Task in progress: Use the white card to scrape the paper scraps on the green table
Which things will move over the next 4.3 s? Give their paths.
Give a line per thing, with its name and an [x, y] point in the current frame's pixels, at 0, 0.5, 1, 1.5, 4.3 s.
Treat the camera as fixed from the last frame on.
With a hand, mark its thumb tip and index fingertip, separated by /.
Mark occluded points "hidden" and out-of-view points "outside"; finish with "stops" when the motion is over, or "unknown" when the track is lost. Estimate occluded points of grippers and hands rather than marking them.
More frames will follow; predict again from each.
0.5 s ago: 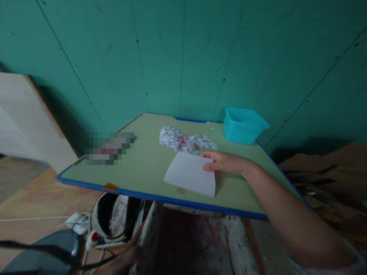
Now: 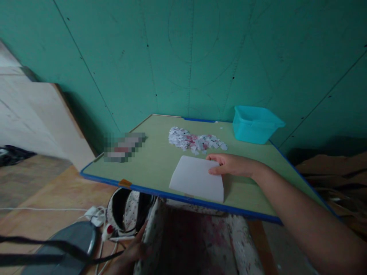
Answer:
white card: [198, 179] [195, 179] [198, 174] [216, 137] [226, 144]
stained white rectangular bin: [196, 241] [197, 241] [198, 247] hidden [194, 251]
left hand: [151, 248]/[154, 245] [150, 248]/[153, 231] [154, 245]/[159, 221] unknown
right hand: [210, 173]/[207, 169] [209, 176]/[203, 169] [213, 171]/[202, 160] [227, 138]/[225, 130] [237, 139]/[237, 136]

